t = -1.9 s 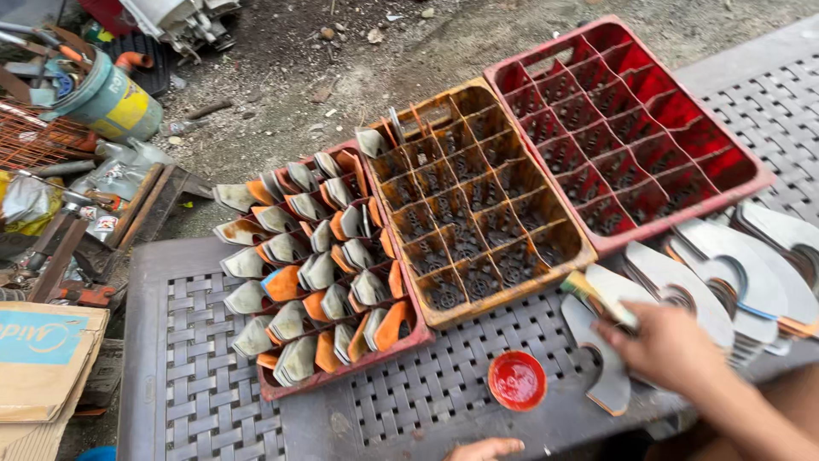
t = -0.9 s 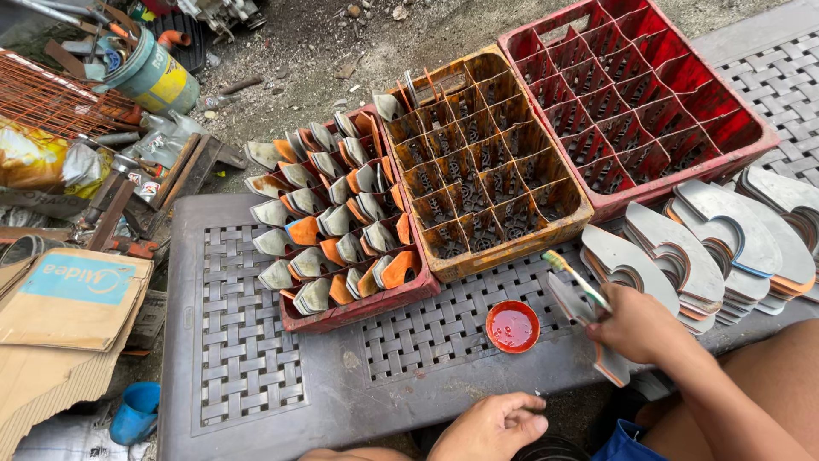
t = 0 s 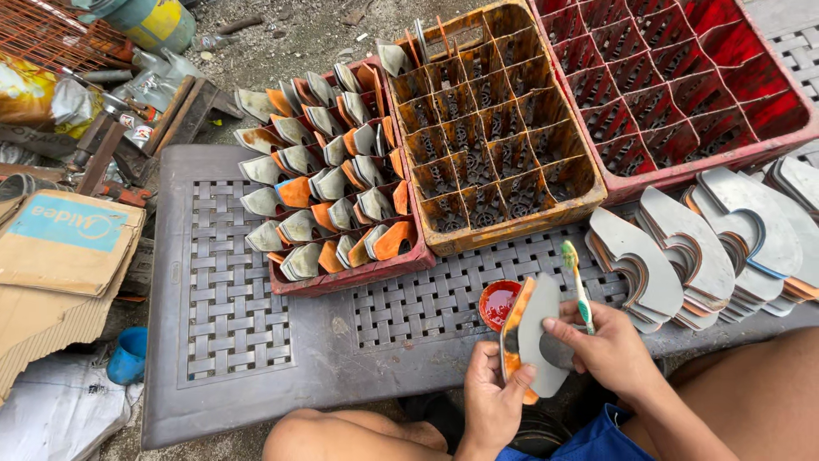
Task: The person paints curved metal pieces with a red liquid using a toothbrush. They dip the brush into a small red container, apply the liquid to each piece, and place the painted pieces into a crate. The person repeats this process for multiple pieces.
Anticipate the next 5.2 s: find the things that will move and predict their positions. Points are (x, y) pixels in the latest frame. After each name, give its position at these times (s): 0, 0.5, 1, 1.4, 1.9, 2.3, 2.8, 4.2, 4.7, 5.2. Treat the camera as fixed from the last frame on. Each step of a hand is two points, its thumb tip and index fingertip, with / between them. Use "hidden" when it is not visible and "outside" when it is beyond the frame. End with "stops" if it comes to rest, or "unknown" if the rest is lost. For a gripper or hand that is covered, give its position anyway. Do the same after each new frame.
green and white toothbrush: (580, 288) (576, 306) (615, 246) (560, 304) (571, 293) (551, 293) (530, 331) (569, 278) (517, 290) (534, 262)
bunch of grey curved metal pieces: (537, 336) (510, 321) (489, 337) (529, 333) (531, 340) (507, 342) (437, 344) (442, 305) (471, 307) (468, 307)
orange curved metal piece with dark stain: (512, 338) (523, 334) (568, 282) (563, 276) stops
left hand: (526, 362)/(515, 353) (517, 356)/(490, 326) (473, 349)/(488, 329) (528, 368)/(521, 341) (548, 384)/(513, 337) (502, 371)/(493, 381) (424, 379)/(451, 391) (416, 337)/(459, 343) (446, 334)/(489, 345) (439, 340)/(482, 348)
right hand: (555, 320)/(559, 315) (554, 332)/(546, 339) (580, 281)/(602, 247) (530, 337)/(529, 292) (541, 329)/(537, 294) (553, 318)/(558, 280) (549, 337)/(551, 329) (605, 309)/(589, 294) (553, 326)/(527, 292) (554, 307)/(538, 273)

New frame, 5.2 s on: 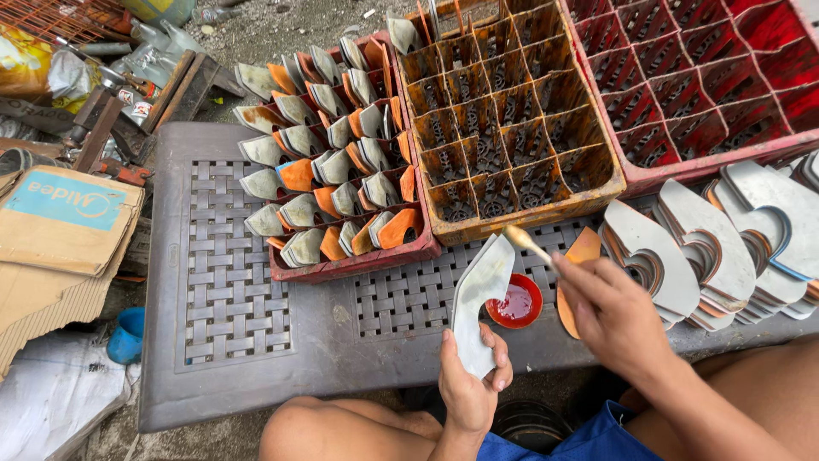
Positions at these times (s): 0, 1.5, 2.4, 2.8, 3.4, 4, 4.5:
green and white toothbrush: (543, 255) (546, 277) (502, 328) (509, 329) (502, 345) (538, 279) (501, 316)
left hand: (442, 332)/(486, 342) (438, 329)/(479, 346) (444, 328)/(490, 336) (445, 329)/(493, 341) (421, 341)/(493, 338) (424, 335)/(484, 339) (437, 332)/(483, 339)
right hand: (561, 302)/(546, 267) (583, 314)/(557, 284) (548, 349)/(517, 319) (557, 345)/(523, 319) (543, 348)/(514, 321) (549, 316)/(535, 284) (534, 323)/(521, 293)

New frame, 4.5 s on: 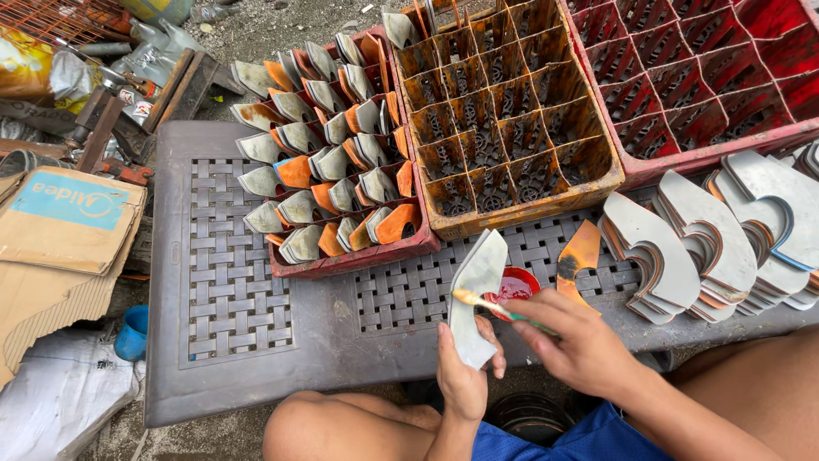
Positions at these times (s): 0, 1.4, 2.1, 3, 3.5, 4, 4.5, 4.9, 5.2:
green and white toothbrush: (499, 310) (538, 288) (525, 292) (533, 323) (577, 282) (511, 310) (508, 324) (500, 325) (495, 346)
bunch of grey curved metal pieces: (468, 295) (494, 314) (436, 295) (442, 298) (466, 307) (476, 313) (477, 311) (472, 306) (469, 302)
left hand: (436, 326)/(482, 333) (487, 359)/(465, 334) (439, 339)/(418, 318) (447, 337)/(426, 327) (465, 347)/(442, 330) (472, 355)/(449, 337) (474, 353)/(449, 333) (484, 356)/(446, 322) (491, 370)/(417, 297)
right hand: (532, 316)/(519, 287) (576, 315)/(547, 291) (545, 311)/(551, 303) (557, 342)/(550, 323) (603, 306)/(581, 285) (547, 331)/(526, 304) (545, 331)/(527, 308) (531, 349)/(513, 319) (533, 358)/(508, 330)

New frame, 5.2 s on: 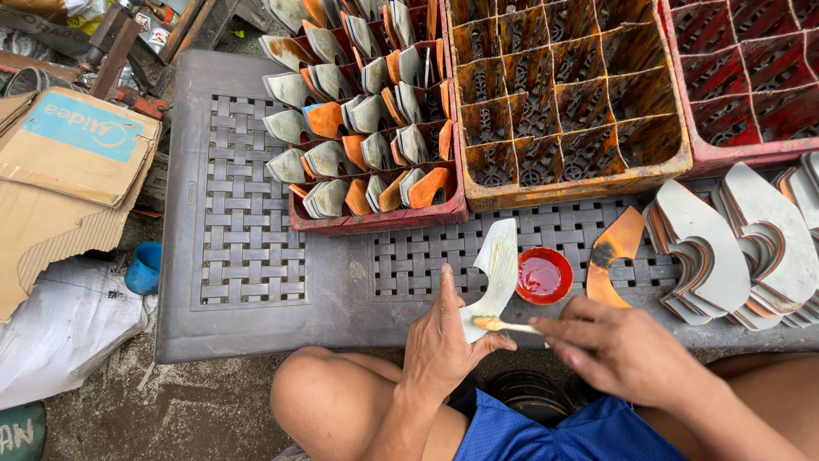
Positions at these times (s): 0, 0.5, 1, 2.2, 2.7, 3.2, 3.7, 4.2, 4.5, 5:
green and white toothbrush: (522, 328) (557, 282) (578, 270) (577, 261) (569, 267) (524, 317) (532, 328) (517, 355) (586, 291) (553, 296)
bunch of grey curved metal pieces: (498, 279) (494, 281) (509, 295) (509, 299) (508, 297) (497, 285) (499, 285) (540, 321) (523, 300) (511, 330)
left hand: (513, 351)/(442, 269) (479, 322)/(455, 278) (476, 324)/(471, 316) (477, 321)/(472, 319) (474, 325)/(469, 318) (480, 323)/(449, 274) (483, 326)/(451, 272) (506, 354)/(502, 279) (551, 371)/(513, 281) (515, 372)/(538, 338)
right hand: (563, 344)/(538, 312) (580, 322)/(565, 289) (606, 305)/(587, 273) (599, 292)/(592, 263) (597, 301)/(584, 268) (558, 348)/(536, 312) (563, 349)/(542, 315) (540, 370)/(533, 334) (533, 339)/(557, 322) (582, 305)/(573, 298)

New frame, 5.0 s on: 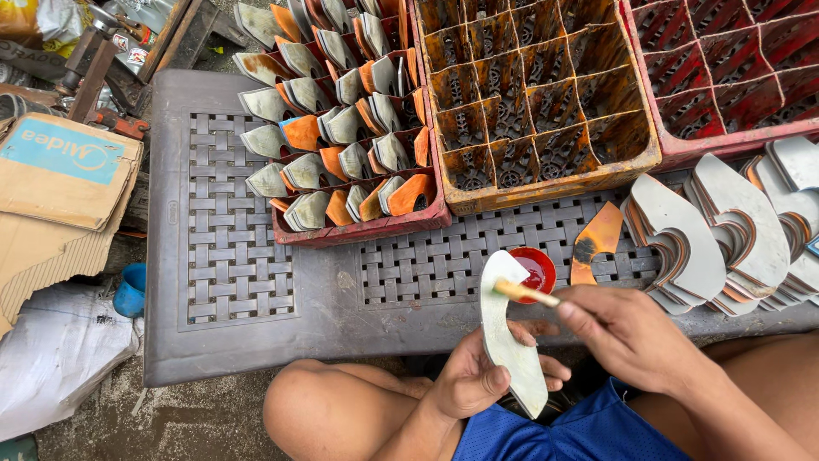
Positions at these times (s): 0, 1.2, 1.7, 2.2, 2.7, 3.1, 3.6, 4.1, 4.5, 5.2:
green and white toothbrush: (540, 297) (559, 286) (535, 297) (555, 278) (529, 307) (537, 311) (577, 276) (537, 277) (553, 296) (572, 285)
bunch of grey curved metal pieces: (499, 333) (495, 340) (492, 337) (485, 333) (503, 344) (498, 343) (498, 299) (465, 293) (458, 282) (479, 293)
left hand: (503, 375)/(526, 339) (496, 385)/(524, 355) (497, 385)/(519, 351) (494, 379)/(512, 345) (502, 390)/(527, 356) (496, 387)/(524, 354) (484, 344)/(479, 307) (447, 335)/(434, 284) (450, 328)/(438, 292) (457, 333)/(453, 296)
right hand: (567, 304)/(559, 298) (569, 308)/(564, 284) (564, 311)/(556, 285) (560, 307)/(560, 280) (558, 311)/(555, 286) (566, 318)/(560, 290) (596, 294)/(598, 270) (551, 291)/(566, 286) (560, 309)/(580, 299) (594, 303)/(593, 302)

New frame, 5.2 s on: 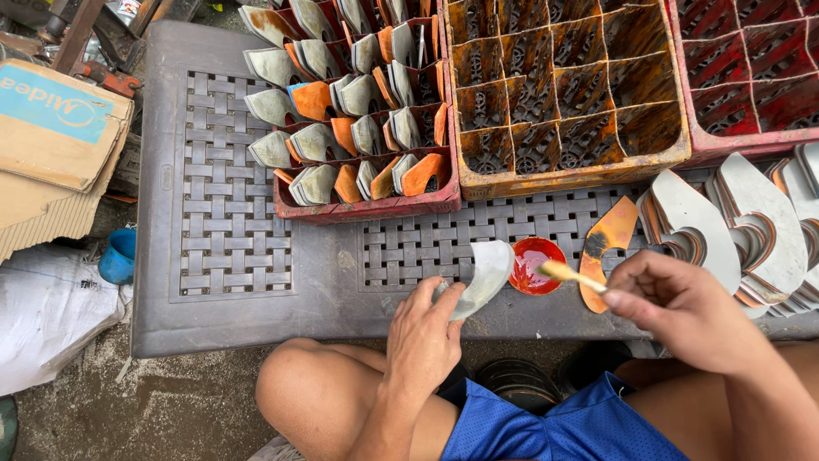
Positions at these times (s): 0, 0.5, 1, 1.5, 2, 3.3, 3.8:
green and white toothbrush: (584, 279) (544, 295) (562, 265) (546, 300) (571, 253) (569, 252) (549, 287)
bunch of grey curved metal pieces: (485, 282) (498, 291) (510, 296) (507, 295) (488, 282) (507, 291) (502, 289)
left hand: (459, 321)/(458, 284) (458, 329)/(471, 292) (459, 325)/(477, 297) (458, 328)/(474, 293) (454, 323)/(462, 285) (458, 328)/(474, 294) (458, 328)/(471, 291)
right hand: (606, 298)/(604, 297) (558, 302)/(572, 285) (571, 289)/(586, 271) (561, 301)/(577, 282) (567, 278)/(588, 264) (573, 279)/(591, 262) (565, 292)/(580, 276)

